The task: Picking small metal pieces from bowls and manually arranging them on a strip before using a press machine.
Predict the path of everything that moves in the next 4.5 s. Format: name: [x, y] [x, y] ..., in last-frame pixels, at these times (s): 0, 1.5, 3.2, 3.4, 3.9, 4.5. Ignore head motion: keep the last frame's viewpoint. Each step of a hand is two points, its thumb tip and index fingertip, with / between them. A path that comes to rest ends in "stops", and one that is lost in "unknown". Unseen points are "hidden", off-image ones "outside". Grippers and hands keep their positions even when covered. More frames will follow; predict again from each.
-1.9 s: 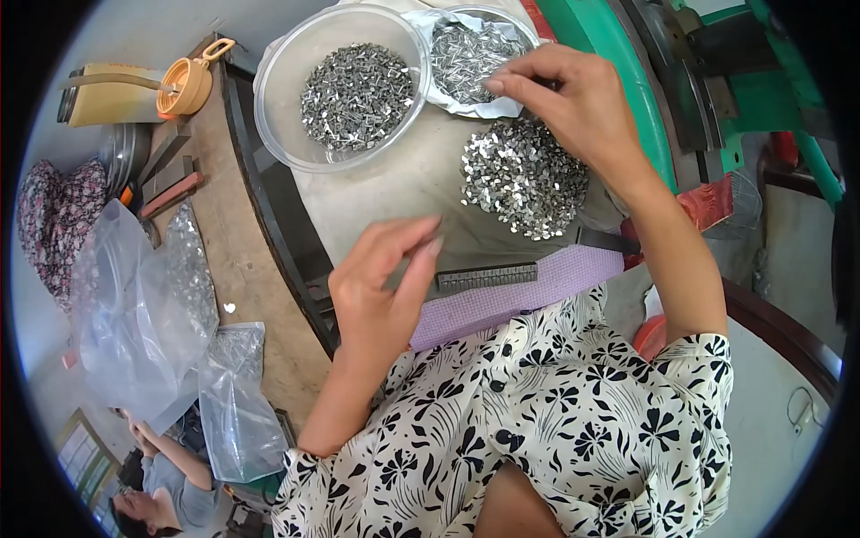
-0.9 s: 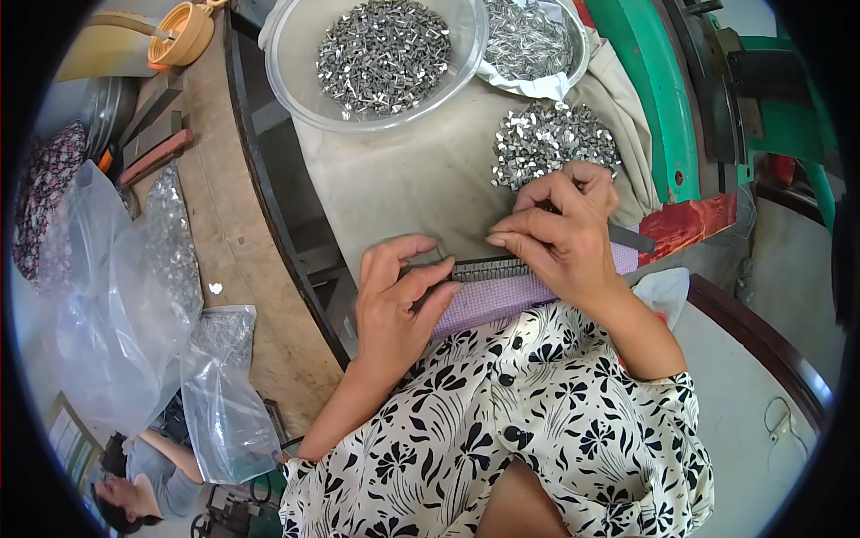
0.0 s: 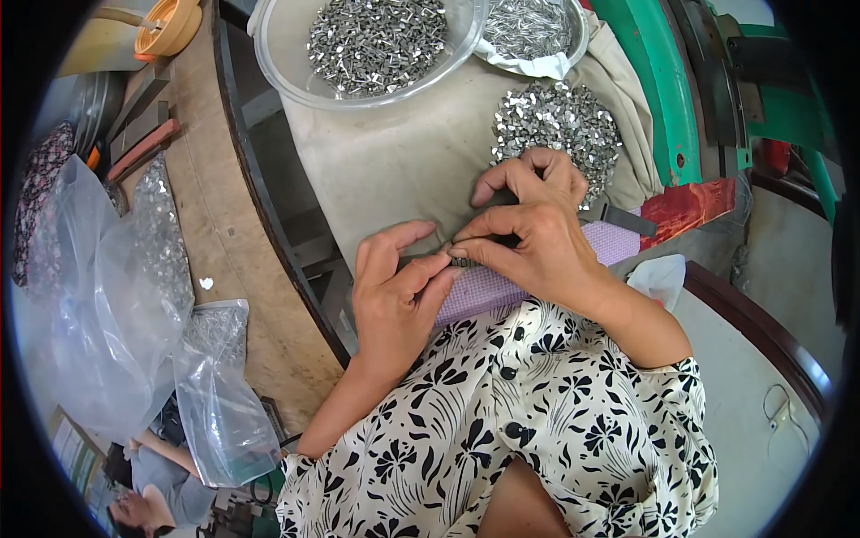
slotted metal jig strip: [468, 258] [475, 255] [488, 255] [487, 255] [500, 254] [486, 250]
right hand: [466, 256]/[469, 239] [485, 256]/[494, 238] [507, 255]/[516, 241] [499, 253]/[505, 239] [533, 249]/[535, 236] [478, 257]/[480, 240]

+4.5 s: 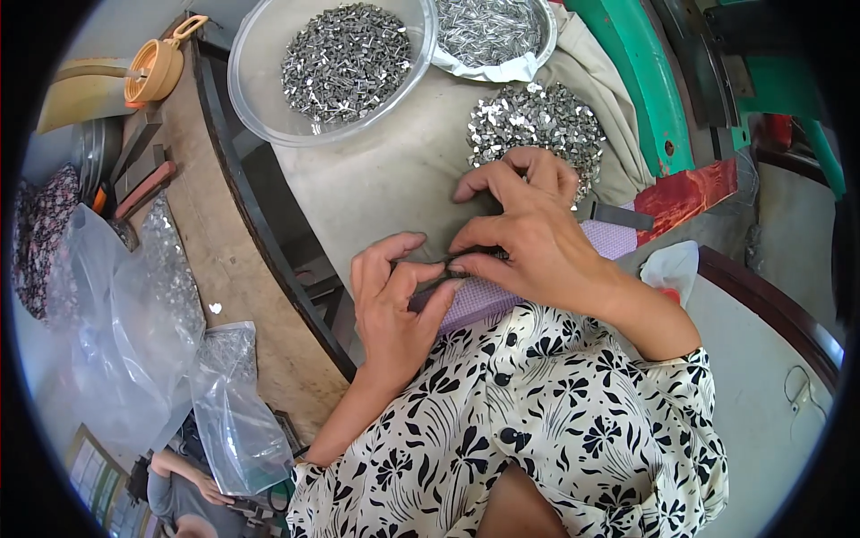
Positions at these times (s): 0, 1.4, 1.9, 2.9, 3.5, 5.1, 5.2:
slotted metal jig strip: [478, 258] [490, 269] [502, 264] [499, 264] [495, 263] [481, 260] [481, 260]
flat dark metal bar: [619, 217] [619, 217] hidden hidden [627, 217] [495, 268] [496, 268]
left hand: [451, 288]/[434, 270] [456, 298]/[444, 278] [456, 299]/[446, 261] [428, 304]/[424, 283] outside [450, 281]/[434, 289] [451, 282]/[434, 290]
right hand: [467, 266]/[467, 250] [506, 252]/[497, 237] [536, 218]/[540, 208] [560, 251]/[565, 240] [624, 229]/[633, 208] [534, 276]/[527, 252] [534, 277]/[528, 253]

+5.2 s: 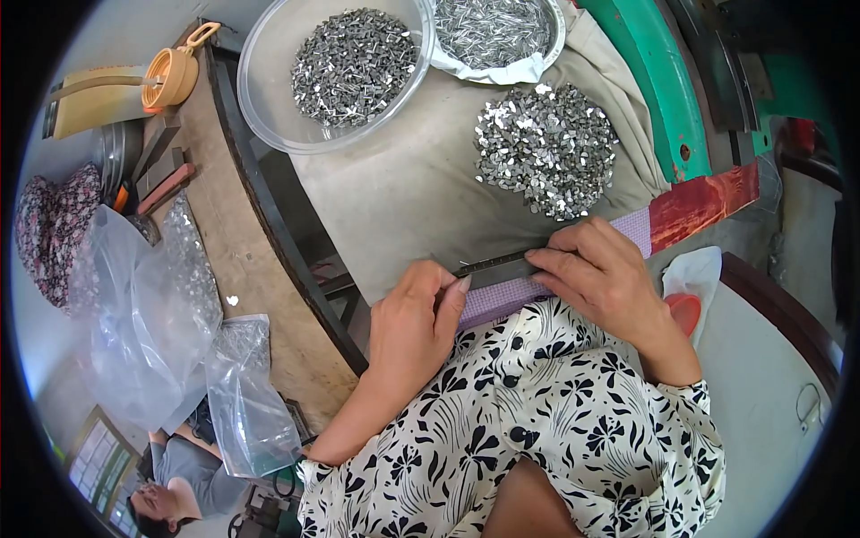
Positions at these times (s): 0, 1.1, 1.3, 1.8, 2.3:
slotted metal jig strip: [492, 262] [511, 273] [507, 265] [502, 262] [501, 258]
flat dark metal bar: [499, 273] [518, 281] [516, 274] [511, 268] [507, 264]
left hand: [460, 284]/[443, 291] [465, 309]/[459, 284] [460, 304]/[454, 279] [453, 295]/[447, 277] [453, 286]/[447, 266]
right hand: [544, 282]/[537, 258] [557, 287]/[562, 259] [555, 280]/[561, 254] [553, 272]/[556, 246] [553, 262]/[555, 238]

